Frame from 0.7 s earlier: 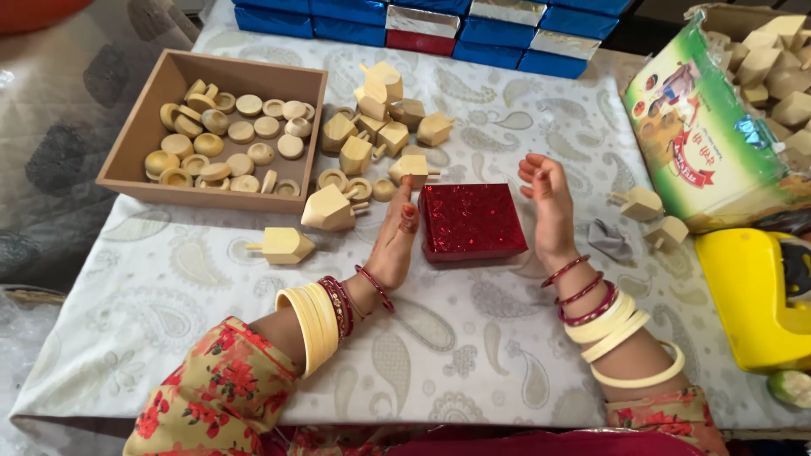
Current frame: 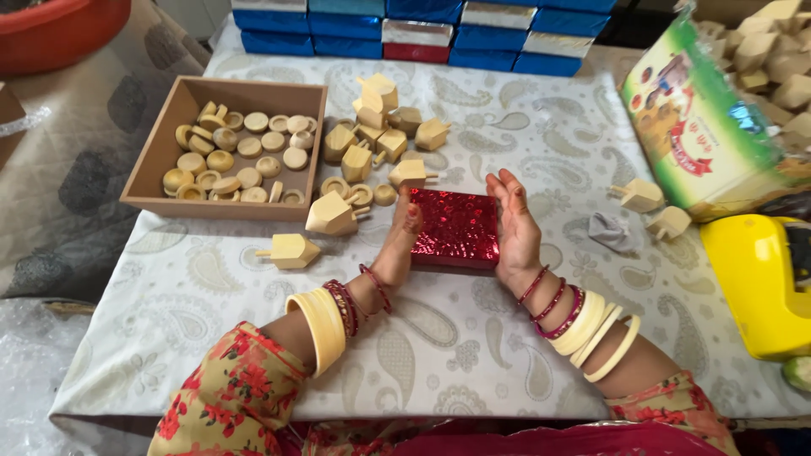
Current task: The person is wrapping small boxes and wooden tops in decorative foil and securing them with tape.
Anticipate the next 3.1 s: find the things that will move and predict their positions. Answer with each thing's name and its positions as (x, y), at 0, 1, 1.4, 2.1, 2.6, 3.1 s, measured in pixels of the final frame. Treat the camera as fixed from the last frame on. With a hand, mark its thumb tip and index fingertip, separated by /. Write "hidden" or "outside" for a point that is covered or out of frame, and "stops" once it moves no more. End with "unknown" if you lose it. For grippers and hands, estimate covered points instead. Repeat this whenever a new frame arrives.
red foil-wrapped box: (454, 229) (451, 199) (467, 210) (471, 170) (496, 94) (492, 78)
left hand: (410, 211)/(404, 187) (436, 236)/(406, 168) (442, 231)/(411, 179) (416, 206)/(389, 177) (455, 241)/(453, 202) (450, 234)/(452, 198)
right hand: (522, 190)/(501, 171) (518, 187)/(505, 155) (497, 190)/(494, 168) (505, 175)/(505, 154) (533, 90)/(542, 88) (510, 104)/(523, 76)

